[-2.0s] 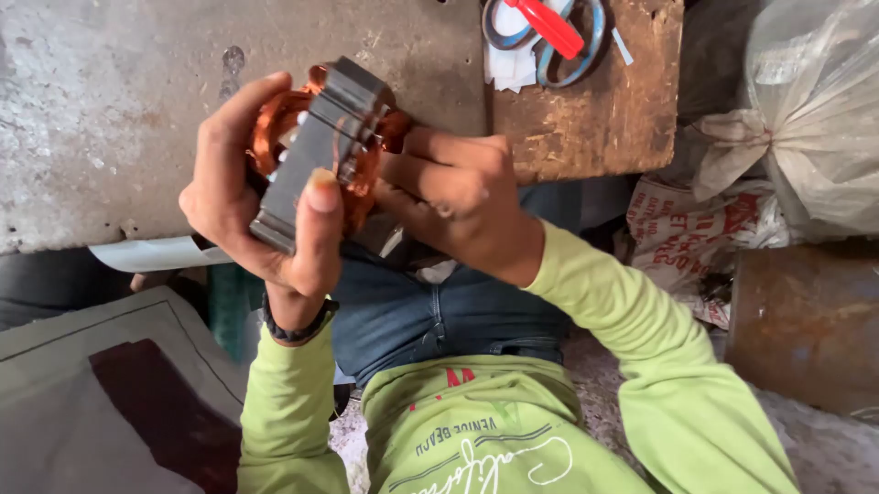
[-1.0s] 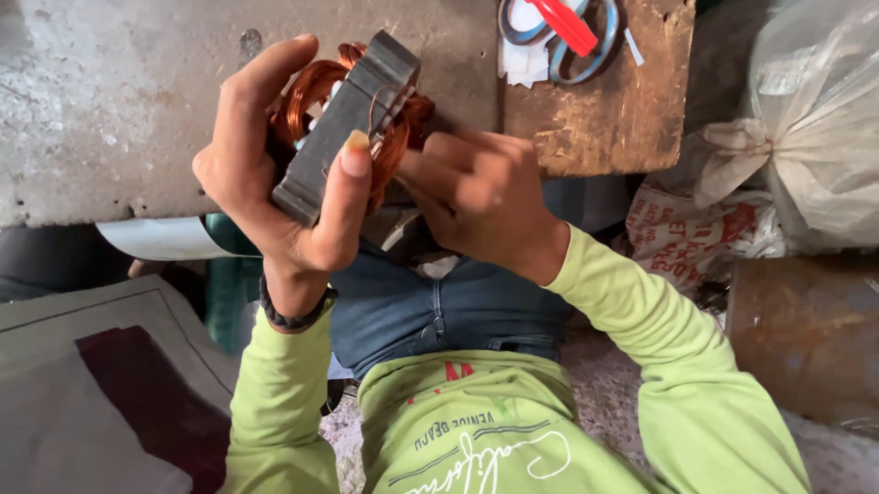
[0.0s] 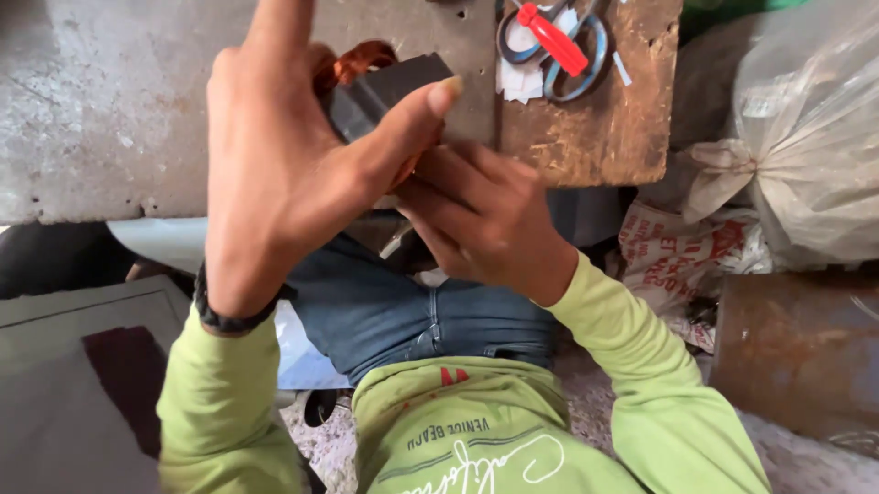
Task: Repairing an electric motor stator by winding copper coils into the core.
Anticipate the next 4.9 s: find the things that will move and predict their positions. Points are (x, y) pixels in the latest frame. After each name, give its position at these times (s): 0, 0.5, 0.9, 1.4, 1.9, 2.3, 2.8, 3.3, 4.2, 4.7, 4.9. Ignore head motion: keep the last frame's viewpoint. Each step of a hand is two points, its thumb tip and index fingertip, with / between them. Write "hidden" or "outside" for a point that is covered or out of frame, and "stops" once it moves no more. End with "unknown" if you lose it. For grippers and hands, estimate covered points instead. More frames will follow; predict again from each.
motor stator with copper windings: (385, 107) (381, 91) (354, 78) (322, 88) (333, 84) (361, 100) (365, 120) (389, 112) (404, 120) (372, 151) (377, 167)
left hand: (438, 86)/outside (424, 79)/outside (365, 23)/(343, 6) (311, 4)/outside (354, 52)/(326, 20) (396, 104)/(348, 40) (403, 109)/(358, 59) (432, 101)/(389, 47) (440, 121)/(394, 51) (396, 186)/(383, 65) (420, 209)/(422, 52)
right hand: (407, 200)/(393, 183) (381, 195)/(365, 156) (388, 159)/(374, 130) (361, 166)/(355, 160) (373, 177)/(364, 168) (431, 181)/(396, 173) (470, 155)/(443, 168) (417, 201)/(405, 193) (413, 197)/(406, 182) (436, 233)/(416, 229) (467, 182)/(460, 113)

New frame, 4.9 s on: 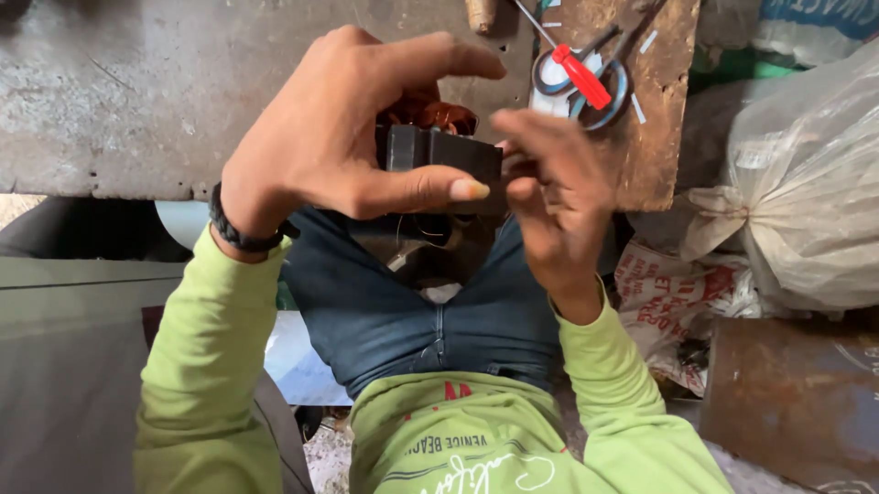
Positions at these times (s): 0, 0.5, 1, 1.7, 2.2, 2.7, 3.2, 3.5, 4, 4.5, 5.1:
motor stator with copper windings: (437, 156) (398, 153) (405, 118) (422, 120) (431, 119) (418, 115) (399, 120) (410, 125) (421, 122) (430, 151) (413, 131)
left hand: (471, 196)/(487, 62) (402, 152)/(308, 42) (394, 70)/(418, 40) (426, 85)/(434, 60) (434, 94)/(445, 63) (419, 72)/(435, 48) (375, 69)/(403, 55) (411, 102)/(419, 63) (437, 97)/(416, 45) (446, 268)/(375, 189) (458, 239)/(393, 180)
right hand: (513, 176)/(507, 120) (386, 306)/(388, 280) (463, 184)/(451, 167) (471, 199)/(438, 185) (463, 200)/(433, 178) (439, 191)/(424, 158) (427, 188)/(409, 182) (479, 174)/(470, 170) (428, 211)/(459, 169) (438, 235)/(437, 159) (423, 232)/(440, 150)

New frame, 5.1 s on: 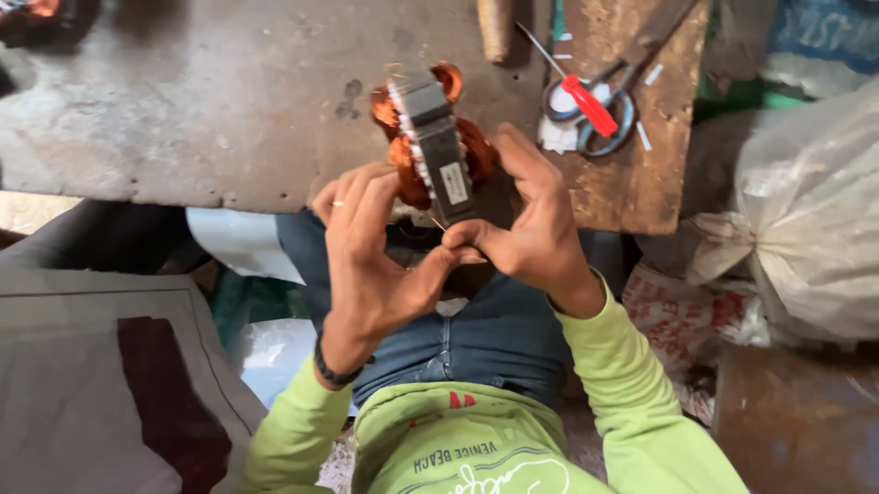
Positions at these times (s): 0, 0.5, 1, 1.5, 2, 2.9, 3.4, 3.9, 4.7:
motor stator with copper windings: (433, 145) (421, 168) (438, 149) (456, 141) (469, 136) (436, 133) (394, 136) (410, 127) (472, 122)
red-handled screwdriver: (580, 96) (580, 96) (573, 95) (640, 145) (518, 276) (475, 224) (443, 185) (471, 203) (516, 231)
left hand: (471, 246)/(414, 188) (414, 273)/(384, 186) (442, 163)/(389, 75) (489, 166)/outside (507, 156)/(444, 35) (457, 138)/(381, 26) (354, 108)/(353, 63) (386, 89)/(378, 32) (544, 119)/(512, 67)
right hand: (438, 238)/(457, 163) (444, 263)/(462, 189) (576, 101)/(618, 68) (643, 159)/(637, 140) (524, 286)/(517, 250) (452, 213)/(445, 183) (488, 255)/(467, 266) (463, 251)/(470, 269) (521, 309)/(513, 305)

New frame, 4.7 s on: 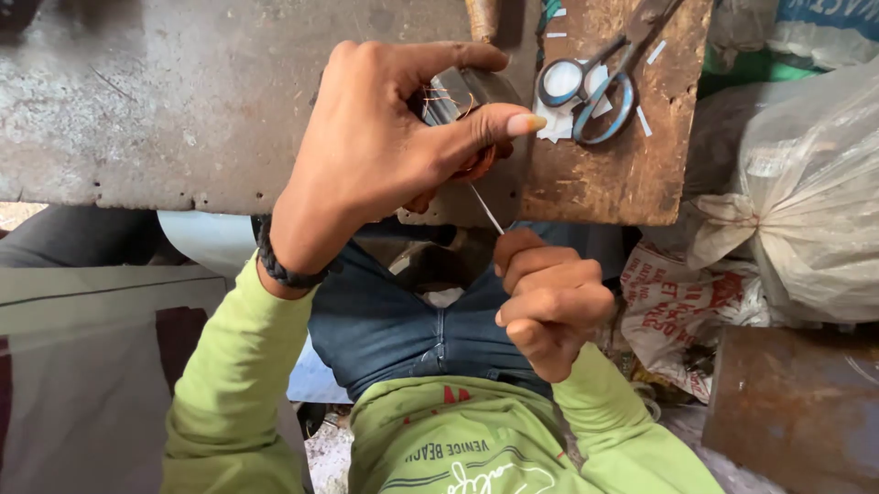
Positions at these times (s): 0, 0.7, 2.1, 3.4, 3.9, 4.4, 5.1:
motor stator with copper windings: (453, 123) (450, 124) (438, 119) (437, 168) stops
red-handled screwdriver: (505, 239) (497, 219) hidden (597, 51) stops
left hand: (529, 121)/(496, 59) (521, 106)/(490, 66) (467, 72)/(458, 37) outside unknown
right hand: (510, 327)/(504, 318) (495, 281)/(489, 284) (421, 275)/(473, 268) (595, 126)/(601, 129) (579, 144)/(587, 139) (580, 140)/(585, 140) (599, 134)/(602, 135)

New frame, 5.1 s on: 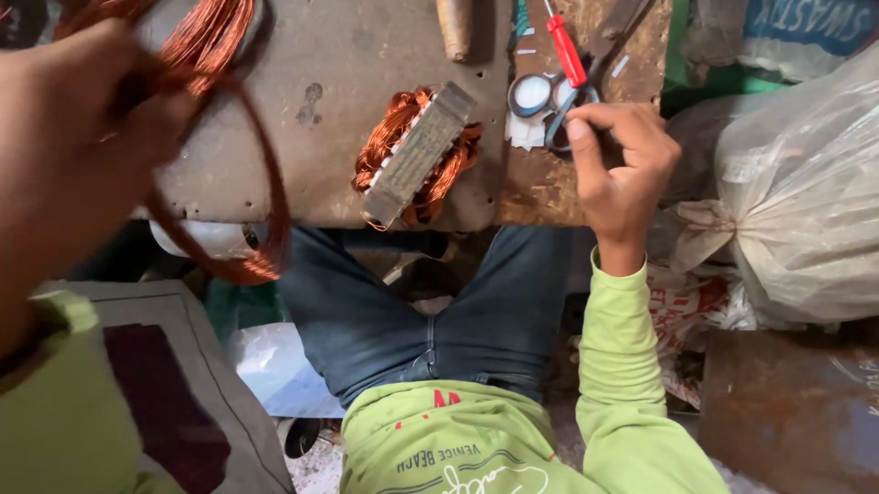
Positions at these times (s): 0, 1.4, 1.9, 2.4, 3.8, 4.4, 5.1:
motor stator with copper windings: (419, 155) (419, 155) (419, 155) (413, 172) (400, 180) (403, 184) (403, 170)
single copper wire coil: (213, 172) (494, 313) (629, 265) (524, 186) (461, 185) (472, 172) (482, 204)
left hand: (193, 104)/(177, 83) (369, 308)/(399, 300) (391, 200)/(355, 70) (376, 242)/(328, 155) (369, 193)/(362, 169) (348, 174)/(339, 179) (384, 235)/(384, 185)
right hand: (577, 118)/(581, 119) (491, 282)/(538, 243) (596, 264)/(644, 239) (527, 195)/(559, 160) (457, 184)/(457, 164) (459, 176)/(460, 166) (470, 227)/(461, 208)

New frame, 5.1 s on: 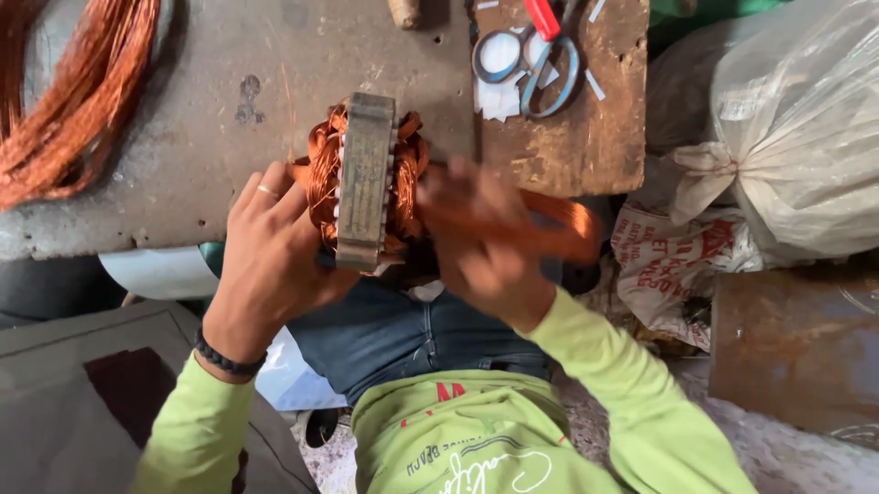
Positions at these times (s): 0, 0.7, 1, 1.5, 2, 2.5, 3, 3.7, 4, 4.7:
motor stator with copper windings: (365, 180) (363, 152) (354, 180) (362, 175) (368, 170) (371, 173) (374, 171) (384, 168) (375, 167) (369, 167)
single copper wire coil: (453, 209) (445, 187) (433, 201) (436, 204) (436, 202) (436, 205) (436, 202) (444, 195) (439, 196) (445, 166)
small white insulation paper piece: hidden hidden hidden (545, 198) (552, 203) (528, 169) (565, 191) (604, 234) (473, 300) hidden
small white insulation paper piece: hidden hidden (516, 152) (521, 151) (521, 151) (506, 135) stops
left hand: (355, 256)/(344, 206) (363, 258)/(322, 210) (341, 276)/(313, 220) (351, 266)/(331, 198) (370, 256)/(335, 198) (378, 253)/(334, 190) (373, 249)/(337, 183) (362, 248)/(326, 200) (367, 249)/(328, 191) (372, 246)/(333, 175)
right hand: (444, 236)/(429, 219) (508, 157)/(501, 120) (530, 190)/(524, 153) (553, 212)/(549, 190) (558, 196)/(566, 188) (537, 151)/(539, 156) (584, 200)/(576, 183) (603, 229)/(599, 217) (498, 292)/(480, 289) (429, 168)/(424, 152)

